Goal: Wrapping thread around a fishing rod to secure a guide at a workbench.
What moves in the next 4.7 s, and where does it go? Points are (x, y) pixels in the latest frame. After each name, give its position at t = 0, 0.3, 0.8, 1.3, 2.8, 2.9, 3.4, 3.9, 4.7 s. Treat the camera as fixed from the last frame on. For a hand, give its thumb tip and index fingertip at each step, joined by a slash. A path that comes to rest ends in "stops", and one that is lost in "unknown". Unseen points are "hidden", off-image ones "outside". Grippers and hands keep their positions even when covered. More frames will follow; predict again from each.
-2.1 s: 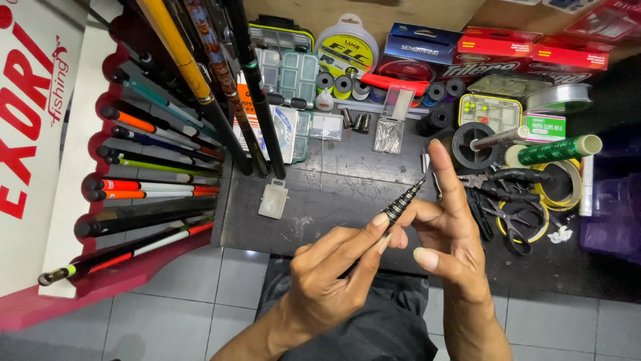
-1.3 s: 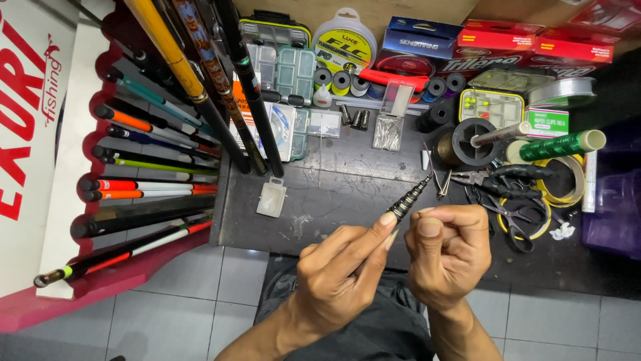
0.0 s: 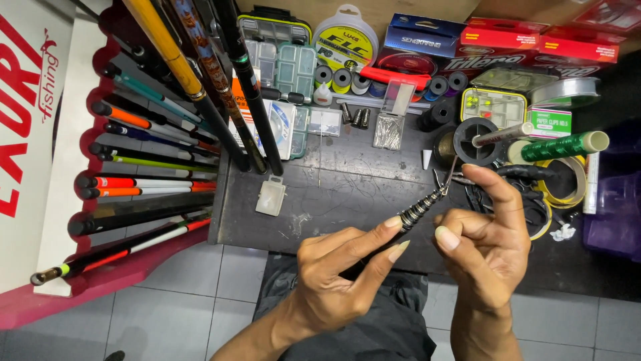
black telescopic fishing rod: (379, 244) (380, 246) (379, 249) (376, 249) (380, 223) (381, 221) (381, 222) (387, 226) (386, 224)
thin wrapping thread: (443, 193) (444, 194) (443, 197) (443, 196) (444, 180) stops
left hand: (398, 247)/(394, 219) (400, 249)/(396, 219) (403, 251)/(389, 215) (400, 253)/(382, 217) (393, 215)/(407, 220) (405, 232)/(403, 219) (405, 216)/(406, 226) (402, 214)/(419, 228) (402, 206)/(420, 222)
right hand: (446, 233)/(469, 171) (448, 230)/(473, 173) (451, 228)/(474, 172) (450, 227)/(475, 173) (458, 210)/(475, 163) (456, 211)/(473, 165) (456, 208)/(471, 163) (459, 209)/(475, 166) (456, 202)/(472, 158)

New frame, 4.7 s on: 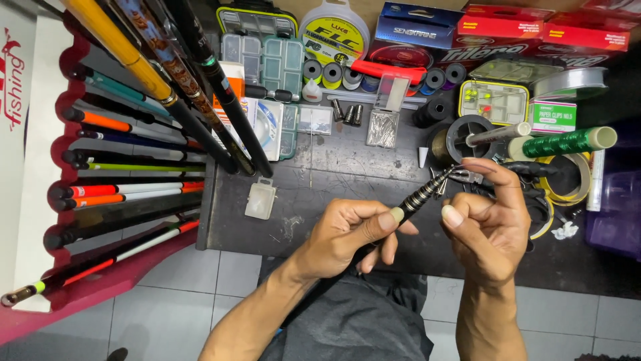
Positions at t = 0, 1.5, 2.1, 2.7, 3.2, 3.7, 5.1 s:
black telescopic fishing rod: (377, 235) (379, 229) (382, 227) (387, 225) (371, 223) (370, 249) (333, 261)
thin wrapping thread: (441, 183) (437, 177) (441, 177) (443, 174) (437, 185) (430, 199) hidden
left hand: (393, 217)/(413, 232) (404, 215)/(413, 224) (414, 225)/(419, 216) (413, 201)/(421, 222) (405, 194)/(410, 221) (408, 224)/(393, 258) (370, 229)/(370, 264)
right hand: (451, 211)/(469, 163) (447, 201)/(461, 157) (447, 200)/(461, 156) (445, 202)/(465, 150) (445, 200)/(470, 142) (456, 174)/(431, 179) (555, 210)/(540, 199)

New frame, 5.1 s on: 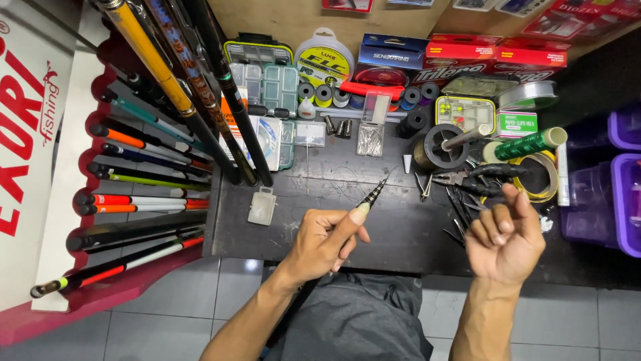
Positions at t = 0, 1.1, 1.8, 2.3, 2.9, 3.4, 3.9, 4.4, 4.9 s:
black telescopic fishing rod: (332, 245) (324, 246) (354, 233) (365, 227) (328, 235) (310, 250) (327, 263) (337, 279) (309, 286)
thin wrapping thread: hidden hidden (406, 176) (439, 167) (504, 155) hidden hidden hidden hidden
left hand: (362, 212)/(364, 247) (351, 215)/(357, 245) (385, 197)/(390, 225) (403, 190)/(406, 217) (358, 195)/(363, 230) (337, 207)/(347, 243) (361, 225)/(366, 267) (372, 241)/(376, 280) (340, 248)/(350, 285)
right hand: (521, 196)/(508, 187) (476, 210)/(485, 199) (424, 116)/(434, 100) (489, 105)/(487, 100) outside unknown

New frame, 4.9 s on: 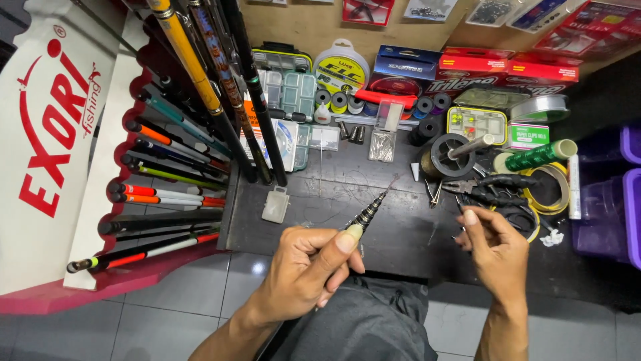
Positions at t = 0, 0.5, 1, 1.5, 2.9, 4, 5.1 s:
black telescopic fishing rod: (320, 273) (321, 291) (299, 274) (299, 276) (326, 263) (339, 268) (343, 271)
thin wrapping thread: hidden hidden hidden hidden (400, 237) (415, 254) (414, 255)
left hand: (351, 238)/(359, 275) (351, 258)/(358, 297) (326, 235)/(336, 276) (329, 236)/(341, 274) (355, 228)/(369, 270) (371, 229)/(377, 276) (372, 231)/(380, 279)
right hand: (470, 216)/(463, 212) (453, 238)/(432, 204) (472, 232)/(466, 245) (482, 212)/(489, 215) (436, 254)/(433, 254) (467, 270)/(469, 270) (461, 269)/(463, 273)

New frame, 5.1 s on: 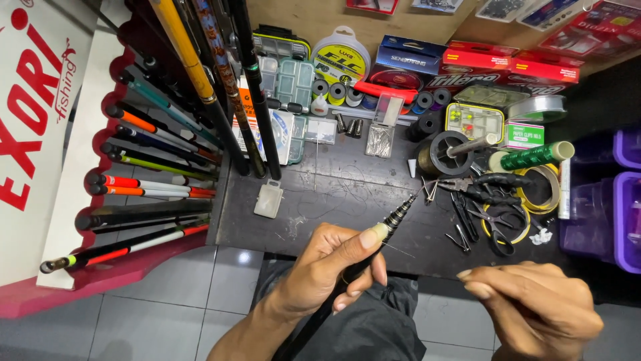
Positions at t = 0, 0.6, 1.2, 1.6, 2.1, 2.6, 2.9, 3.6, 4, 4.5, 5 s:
black telescopic fishing rod: (345, 275) (348, 276) (345, 277) (353, 278) (356, 275) (350, 274) (354, 270) (351, 263) (351, 259) (348, 257) (325, 253)
thin wrapping thread: (417, 257) (422, 253) (428, 253) (433, 254) (434, 251) (428, 248) (429, 246) (426, 243) (422, 238) (417, 236) (392, 223)
left hand: (376, 233)/(383, 283) (370, 237)/(387, 288) (386, 268)/(358, 264) (386, 264)/(371, 270) (379, 241)/(405, 268) (379, 253)/(380, 263) (376, 233)/(396, 262) (389, 255)/(378, 245) (384, 243)/(391, 249) (370, 216)/(395, 254) (354, 212)/(362, 253)
right hand: (465, 273)/(467, 276) (466, 265)/(466, 266) (481, 267)/(484, 263) (486, 267)/(491, 262) (482, 264)/(485, 262) (475, 259)/(479, 256) (473, 257)/(477, 254) (472, 255)/(477, 251) (462, 247)/(466, 245) (455, 244)/(456, 241) (424, 234)/(425, 234)

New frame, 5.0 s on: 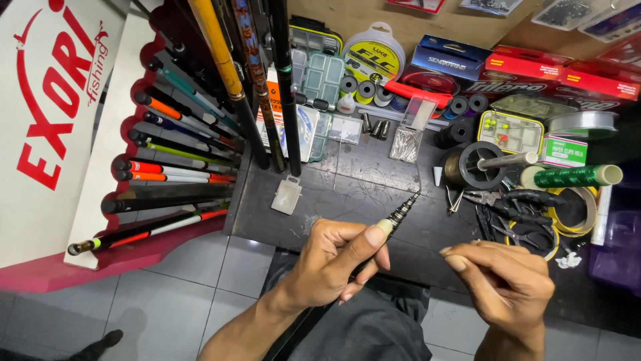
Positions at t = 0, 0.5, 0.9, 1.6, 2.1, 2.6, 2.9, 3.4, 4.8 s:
black telescopic fishing rod: (347, 269) (315, 262) (317, 256) (316, 256) (324, 259) (355, 272) (357, 269) (370, 263) (390, 277)
thin wrapping thread: (416, 239) hidden hidden hidden hidden hidden hidden (425, 216) (466, 233)
left hand: (381, 231)/(384, 272) (341, 218)/(348, 258) (344, 212)/(350, 253) (348, 206)/(359, 243) (359, 214)/(363, 256) (390, 238)/(386, 274) (395, 233)/(390, 268) (409, 230)/(400, 263) (429, 238)/(425, 281)
right hand: (450, 255)/(450, 255) (410, 311)/(402, 297) (352, 349)/(368, 345) (371, 353)/outside (385, 350)/(386, 350) (448, 252)/(360, 203) (499, 230)/(397, 204) (437, 223)/(425, 227) (477, 263)/(481, 211)

